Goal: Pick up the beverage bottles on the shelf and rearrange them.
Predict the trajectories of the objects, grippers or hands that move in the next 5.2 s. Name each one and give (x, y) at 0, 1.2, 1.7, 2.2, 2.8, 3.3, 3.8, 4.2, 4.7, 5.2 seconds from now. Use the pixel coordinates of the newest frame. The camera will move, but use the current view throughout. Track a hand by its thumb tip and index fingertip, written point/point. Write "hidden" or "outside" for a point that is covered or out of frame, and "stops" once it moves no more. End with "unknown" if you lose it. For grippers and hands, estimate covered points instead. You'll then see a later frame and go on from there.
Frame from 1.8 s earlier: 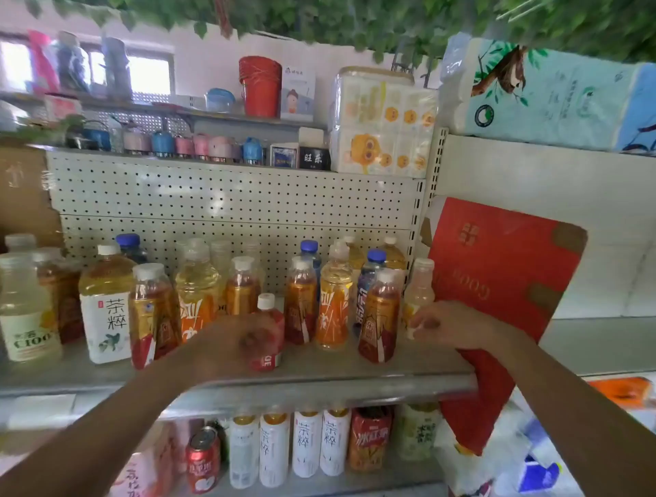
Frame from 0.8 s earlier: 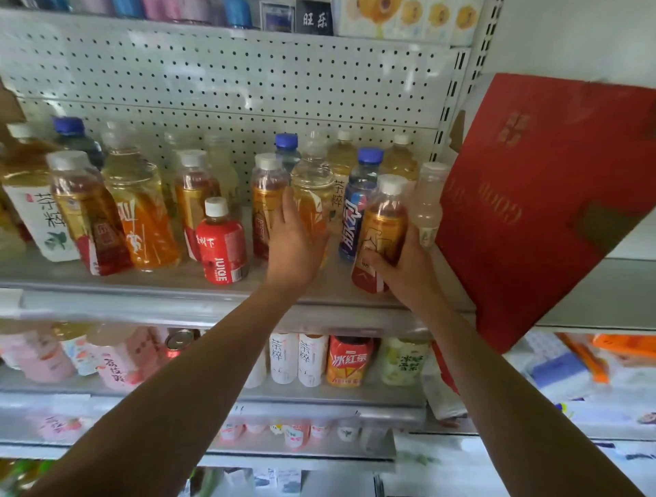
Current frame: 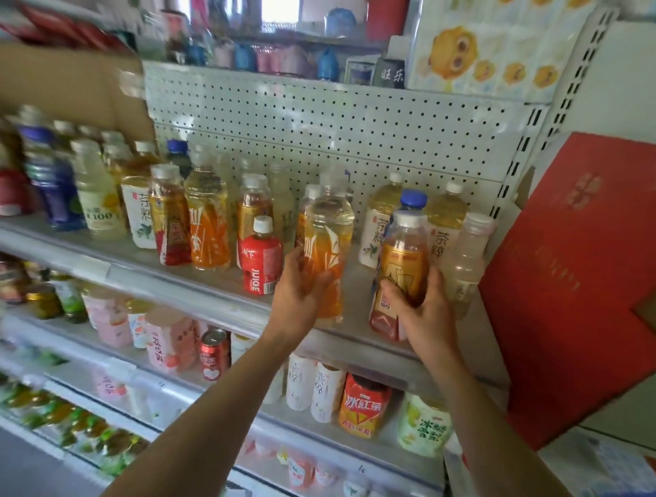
orange sports drink bottle: (327, 246) outside outside outside outside outside outside outside outside outside
gold and red label tea bottle: (400, 277) outside outside outside outside outside outside stops
left hand: (330, 271)/(313, 245) outside outside outside outside outside outside outside outside outside
right hand: (383, 281)/(410, 254) outside outside outside outside outside outside outside outside outside

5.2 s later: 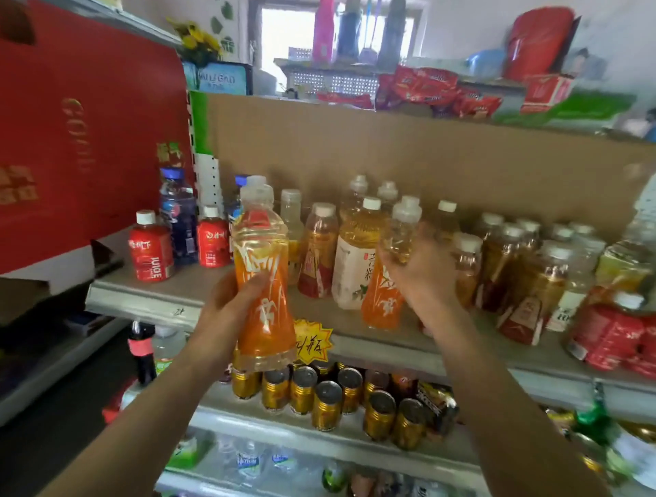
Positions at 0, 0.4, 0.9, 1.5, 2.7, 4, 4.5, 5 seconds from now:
orange sports drink bottle: (262, 277) (266, 265) (267, 264) (254, 262) (369, 252) stops
orange sports drink bottle: (391, 266) (393, 257) (386, 258) (404, 247) stops
large white-label tea bottle: (360, 256) (360, 256) (360, 256) (351, 255) (417, 288) (429, 292) (577, 385) outside
gold and red label tea bottle: (319, 252) (319, 252) (319, 252) (319, 252) (319, 252) (329, 268) (454, 341) (586, 328)
left hand: (264, 273)/(258, 271) (269, 258)/(269, 251) (270, 261)/(270, 252) (263, 259)/(257, 250) (376, 262)/(359, 249) (341, 254)/(317, 217) (479, 337)/(454, 276) (633, 322)/(579, 269)
right hand: (378, 241)/(412, 230) (381, 239)/(410, 225) (371, 219)/(393, 186) (344, 201)/(364, 209) (396, 275)/(448, 238) (414, 282)/(462, 247) (565, 366)/(648, 340) outside

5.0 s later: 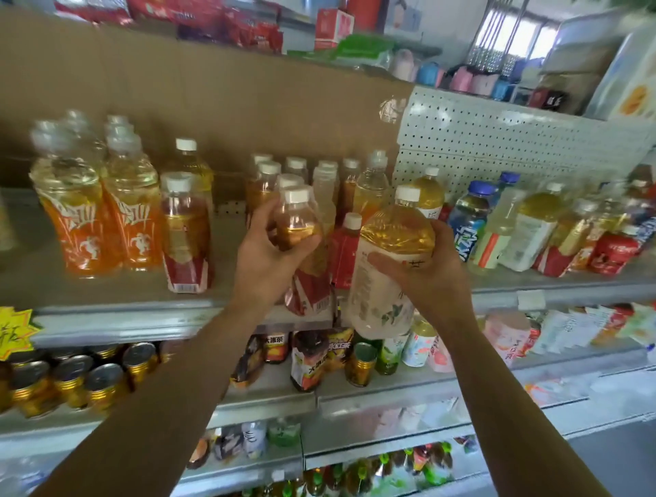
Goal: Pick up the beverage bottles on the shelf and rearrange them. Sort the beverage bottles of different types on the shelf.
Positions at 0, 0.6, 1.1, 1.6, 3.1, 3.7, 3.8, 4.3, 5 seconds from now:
pale C100 lemon drink bottle: hidden hidden outside outside outside outside outside outside (653, 235)
large white-label tea bottle: (391, 264) (397, 260) (410, 263) (518, 286) outside outside outside (655, 227) (647, 218)
gold and red label tea bottle: (302, 252) (298, 238) stops
left hand: (318, 239)/(282, 196) (320, 233)/(283, 193) (434, 323)/(387, 257) (546, 334)/(511, 278) outside outside outside outside outside
right hand: (371, 255)/(421, 218) (389, 245)/(432, 215) (396, 253)/(445, 221) (532, 291)/(546, 257) outside outside outside outside outside

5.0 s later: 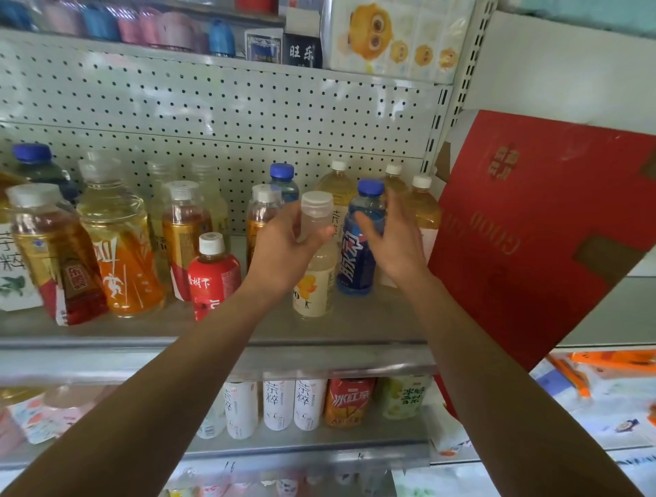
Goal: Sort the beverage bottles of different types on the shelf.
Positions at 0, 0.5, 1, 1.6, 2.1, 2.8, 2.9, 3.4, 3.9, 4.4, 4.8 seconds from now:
pale C100 lemon drink bottle: (315, 255) (316, 260) (318, 261) (192, 282) outside outside outside hidden hidden hidden hidden
blue Mizone drink bottle: (362, 238) (375, 251) (375, 251) (306, 260) outside outside outside outside hidden outside outside
left hand: (330, 225)/(319, 206) (333, 230)/(322, 211) (336, 276)/(309, 230) (198, 295)/(159, 248) outside outside unknown
right hand: (356, 215)/(380, 188) (367, 233)/(386, 202) (356, 241)/(393, 212) (286, 235)/(315, 211) outside outside outside outside unknown

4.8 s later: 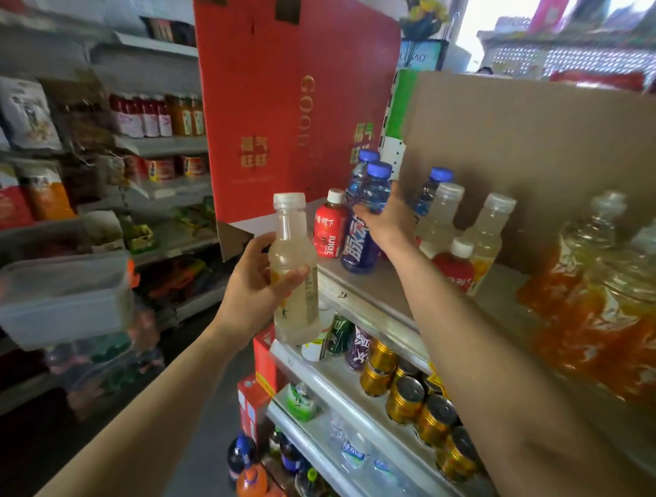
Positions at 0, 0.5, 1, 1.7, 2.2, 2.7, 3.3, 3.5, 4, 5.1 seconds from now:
pale C100 lemon drink bottle: (294, 270) (346, 275) (529, 308) (541, 297) (639, 434) hidden hidden hidden hidden hidden
pale C100 lemon drink bottle: (438, 225) (438, 225) (434, 232) (416, 203) (479, 335) outside hidden hidden hidden hidden
left hand: (311, 271)/(289, 239) (359, 283)/(345, 244) (444, 246)/(427, 228) (435, 180)/(425, 166) (511, 295)/(516, 277) outside unknown
right hand: (355, 206)/(379, 190) (350, 208)/(371, 194) (545, 252)/(571, 229) (564, 250)/(587, 239) outside unknown

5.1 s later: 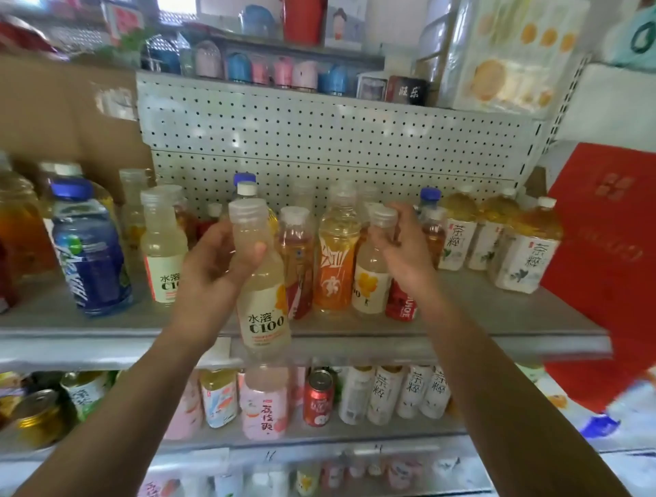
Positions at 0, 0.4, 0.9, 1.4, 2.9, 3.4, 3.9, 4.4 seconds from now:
small red juice bottle: (402, 300) (402, 300) (402, 300) (402, 300) (408, 283) (376, 280) (135, 336) outside
pale C100 lemon drink bottle: (260, 282) (288, 296) (279, 291) (317, 266) hidden (343, 256) (343, 256) hidden
orange sports drink bottle: (336, 251) (336, 251) (337, 251) (387, 243) (360, 274) (246, 301) outside outside
left hand: (268, 244)/(258, 228) (297, 263)/(279, 244) (289, 259)/(270, 234) (330, 236)/(314, 210) (400, 324)/(366, 286) (298, 352)/(264, 324) outside outside
right hand: (371, 227)/(381, 204) (366, 219)/(373, 197) (322, 210)/(346, 180) (377, 226)/(415, 186) (400, 284)/(416, 261) (367, 279)/(385, 245) (83, 348)/(133, 292) outside

